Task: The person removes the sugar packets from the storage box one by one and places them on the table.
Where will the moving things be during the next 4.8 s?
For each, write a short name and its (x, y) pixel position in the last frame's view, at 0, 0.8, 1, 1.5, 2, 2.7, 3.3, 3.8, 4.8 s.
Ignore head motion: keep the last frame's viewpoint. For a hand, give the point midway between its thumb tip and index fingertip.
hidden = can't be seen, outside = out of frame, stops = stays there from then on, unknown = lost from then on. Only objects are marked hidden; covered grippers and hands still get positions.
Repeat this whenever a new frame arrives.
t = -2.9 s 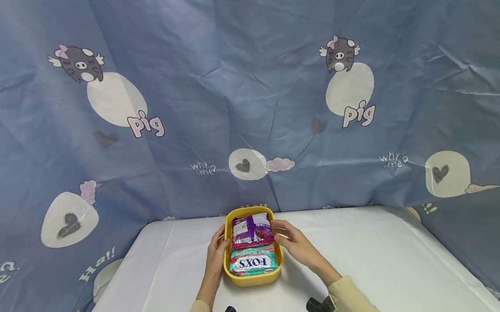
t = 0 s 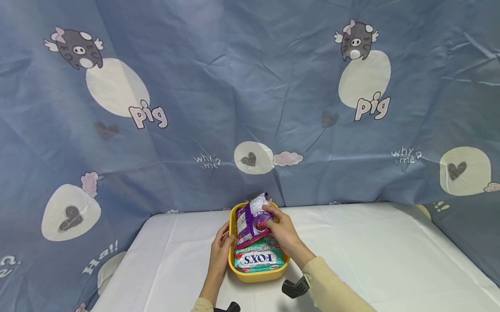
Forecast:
purple candy packet: (253, 219) (264, 216) (269, 215) (275, 215) (282, 217) (293, 216) (301, 216) (304, 217) (303, 231)
right hand: (259, 215) (272, 211) (277, 210) (284, 210) (292, 211) (304, 213) (313, 213) (315, 215) (314, 227)

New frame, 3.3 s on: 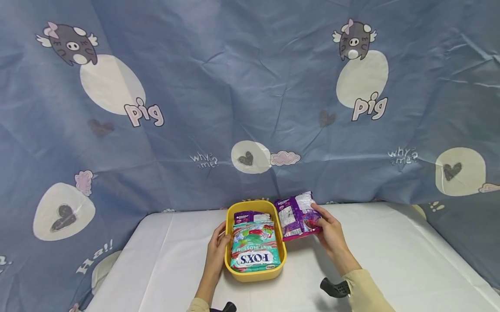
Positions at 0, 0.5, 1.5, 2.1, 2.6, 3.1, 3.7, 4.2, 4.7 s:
purple candy packet: (298, 216) (302, 218) (302, 232) stops
right hand: (309, 213) (312, 215) (310, 227) (310, 229) (309, 230) (309, 229) (304, 225) (296, 225) (291, 225)

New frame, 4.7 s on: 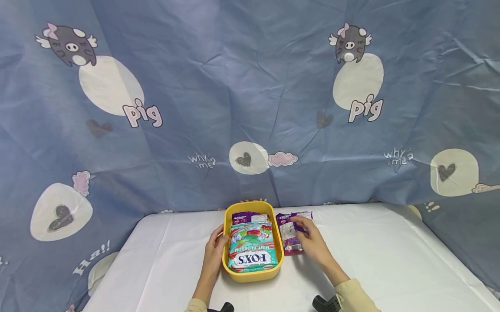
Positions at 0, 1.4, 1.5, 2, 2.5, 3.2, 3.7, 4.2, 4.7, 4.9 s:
right hand: (289, 225) (274, 225) (271, 226) (258, 229) (252, 230) (253, 234) (247, 234) (251, 233) stops

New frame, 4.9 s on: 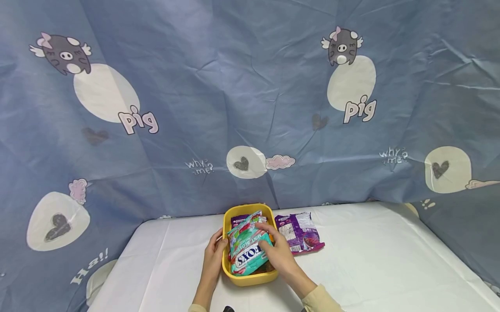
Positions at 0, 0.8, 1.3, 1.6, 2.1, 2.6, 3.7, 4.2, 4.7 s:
teal Fox's mint candy packet: (250, 245) (257, 241) (264, 236) (270, 234) (276, 232) (284, 230) (300, 225) (306, 224) (312, 223)
right hand: (252, 233) (263, 225) (271, 221) (278, 219) (285, 218) (293, 217) (310, 212) (317, 210) (323, 210)

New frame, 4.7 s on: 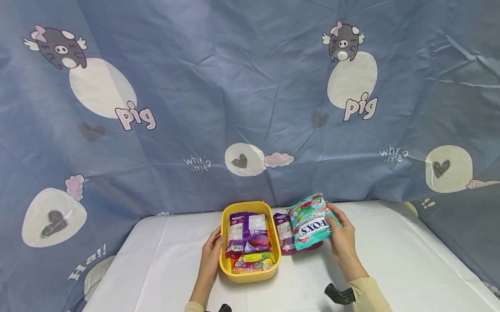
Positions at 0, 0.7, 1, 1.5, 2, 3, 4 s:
teal Fox's mint candy packet: (310, 222) (320, 223) (322, 222) (326, 221) (329, 221) (332, 223) (331, 226)
right hand: (322, 209) (331, 210) (334, 209) (338, 208) (342, 208) (345, 211) (343, 221)

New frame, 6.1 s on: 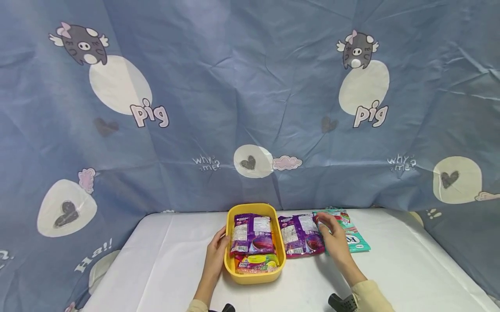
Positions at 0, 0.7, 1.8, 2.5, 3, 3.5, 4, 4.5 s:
right hand: (314, 218) (279, 222) (254, 224) (250, 228) (250, 230) (251, 228) (251, 224) (254, 223)

